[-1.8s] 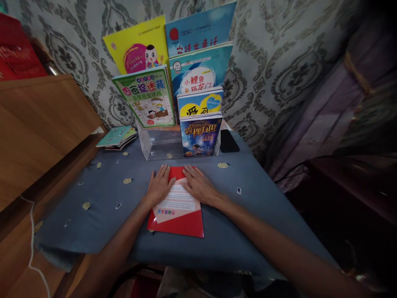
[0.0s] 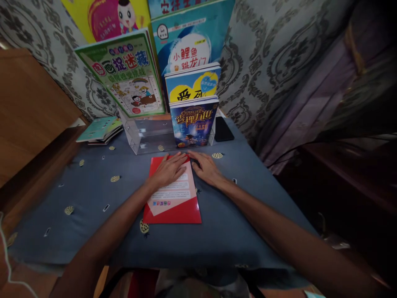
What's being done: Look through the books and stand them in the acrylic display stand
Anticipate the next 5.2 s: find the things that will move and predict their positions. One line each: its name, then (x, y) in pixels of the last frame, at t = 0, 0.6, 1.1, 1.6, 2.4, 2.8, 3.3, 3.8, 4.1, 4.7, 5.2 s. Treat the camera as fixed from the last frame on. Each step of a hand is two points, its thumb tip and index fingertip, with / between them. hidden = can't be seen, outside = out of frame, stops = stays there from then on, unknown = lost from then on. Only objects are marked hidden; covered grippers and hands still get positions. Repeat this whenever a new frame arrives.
left hand: (185, 168)/(188, 157) (185, 168)/(191, 162) (186, 173)/(192, 165) (189, 177)/(194, 171) (190, 179)/(194, 174) (185, 174)/(190, 170) (190, 192)/(195, 183) (191, 196)/(196, 189) (191, 206)/(196, 192) (189, 218)/(195, 203) (181, 232)/(185, 214)
right hand: (193, 163)/(185, 151) (193, 161)/(185, 153) (192, 162)/(184, 157) (192, 162)/(183, 156) (194, 161)/(184, 152) (192, 166)/(180, 161) (198, 173)/(182, 164) (200, 180)/(184, 172) (200, 184)/(183, 177) (207, 206)/(187, 199) (212, 217)/(190, 212)

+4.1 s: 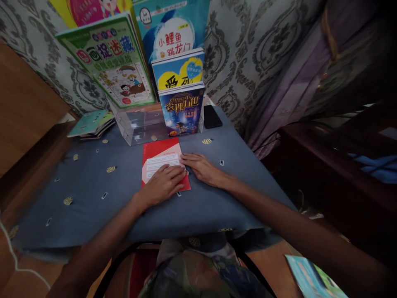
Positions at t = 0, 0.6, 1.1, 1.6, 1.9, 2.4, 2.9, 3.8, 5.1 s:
red picture puzzle book: (164, 166) (164, 166) (162, 167) (160, 168) (158, 167) (160, 167) (164, 167) (167, 175) (164, 208)
left hand: (183, 185)/(188, 174) (182, 195)/(187, 183) (175, 208)/(178, 193) (146, 209)/(151, 196) (146, 208)/(150, 197) (144, 207)/(150, 195) (144, 207)/(150, 194) (147, 214)/(151, 201) (112, 212)/(116, 184)
right hand: (192, 167)/(176, 162) (198, 186)/(180, 180) (203, 194)/(183, 191) (195, 194)/(179, 194) (152, 208)/(139, 196) (142, 173)/(136, 167) (149, 154)/(145, 147) (174, 165)/(168, 154) (194, 203)/(180, 190)

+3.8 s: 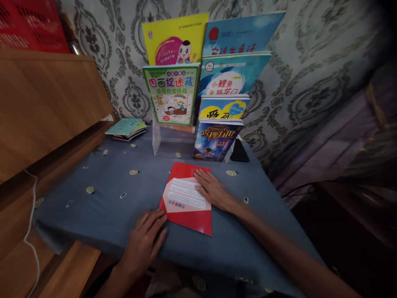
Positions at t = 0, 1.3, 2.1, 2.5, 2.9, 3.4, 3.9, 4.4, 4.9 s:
red picture puzzle book: (189, 195) (191, 228) (181, 193) (181, 192) (181, 192) (181, 193) (180, 192) (181, 190) (182, 188)
left hand: (163, 228)/(169, 216) (153, 215)/(154, 189) (161, 178)/(163, 174) (166, 177)/(166, 175) (167, 171)/(169, 168) (167, 171)/(169, 167) (169, 173)/(171, 166) (196, 203)/(207, 194) (196, 227)/(213, 229)
right hand: (195, 186)/(190, 173) (218, 234)/(203, 214) (195, 192)/(198, 193) (197, 191)/(198, 191) (196, 183)/(191, 180) (178, 176)/(176, 167) (196, 174)/(191, 166) stops

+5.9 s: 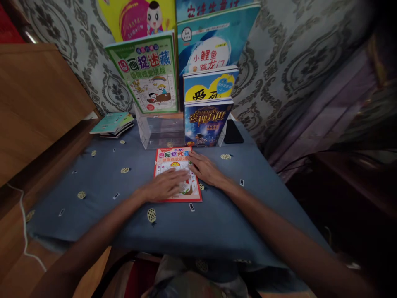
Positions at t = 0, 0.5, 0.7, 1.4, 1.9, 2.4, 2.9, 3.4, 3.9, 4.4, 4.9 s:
red picture puzzle book: (177, 173) (175, 173) (174, 173) (173, 174) (157, 182) (159, 181) (160, 180) (159, 182) (162, 183) (158, 177) (157, 177)
left hand: (181, 188)/(190, 177) (160, 159)/(164, 151) (159, 158)/(164, 152) (160, 159)/(164, 152) (183, 175)/(178, 164) (182, 171)/(180, 172) (177, 171)/(177, 167) (170, 171)/(165, 166) (154, 168)/(151, 166) (146, 163)/(144, 163) (158, 161)/(163, 156)
right hand: (189, 165)/(184, 157) (172, 171)/(167, 164) (154, 190)/(150, 179) (186, 203)/(183, 184) (154, 229)/(150, 206) (163, 220)/(156, 217) (162, 229)/(156, 218) (159, 217)/(157, 208) (172, 197)/(167, 190) (170, 181)/(167, 174) (170, 180)/(167, 171)

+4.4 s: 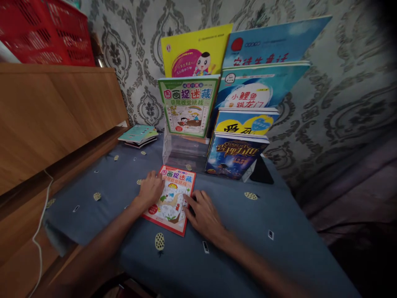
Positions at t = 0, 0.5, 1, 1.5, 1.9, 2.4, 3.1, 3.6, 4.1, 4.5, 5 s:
red picture puzzle book: (172, 198) (170, 197) (170, 196) (167, 196) (167, 197) (168, 198) (169, 196) (172, 197) (177, 191) (183, 180) (181, 180)
left hand: (163, 180)/(160, 179) (175, 181)/(180, 177) (181, 194)/(189, 187) (169, 235)/(181, 225) (169, 230)/(177, 221) (169, 227)/(176, 216) (167, 183)/(165, 176) (167, 168)/(164, 170) (169, 157)/(173, 159) (169, 167)/(170, 158) (168, 174)/(170, 162)
right hand: (185, 207)/(182, 198) (185, 206)/(183, 194) (186, 205)/(183, 196) (188, 207)/(185, 197) (185, 229)/(175, 221) (179, 236)/(173, 232) (181, 188)/(185, 177) (182, 189)/(186, 177) unknown

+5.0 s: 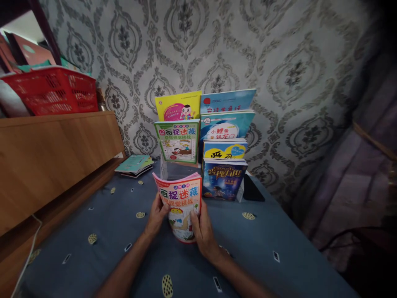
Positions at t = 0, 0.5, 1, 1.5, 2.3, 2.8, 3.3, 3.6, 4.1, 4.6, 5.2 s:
red picture puzzle book: (181, 208) (180, 206) (176, 199) (173, 199) (169, 206) (174, 161) (177, 139) (179, 137) (179, 141) stops
left hand: (168, 203)/(169, 190) (169, 202)/(169, 193) (161, 192)/(161, 194) (165, 202)/(160, 196) (162, 212)/(154, 201) (165, 168)/(155, 162) (169, 140)/(163, 135) (170, 140)/(164, 137) (165, 142)/(163, 140) (164, 137)/(163, 139) (163, 139)/(162, 142)
right hand: (191, 210)/(194, 196) (192, 210)/(194, 195) (197, 207)/(192, 196) (195, 207)/(191, 197) (191, 212)/(186, 201) (195, 169)/(191, 164) (195, 143)/(194, 144) (197, 135)/(194, 126) (196, 133)/(189, 125) (192, 140)/(184, 131) (187, 148)/(184, 146)

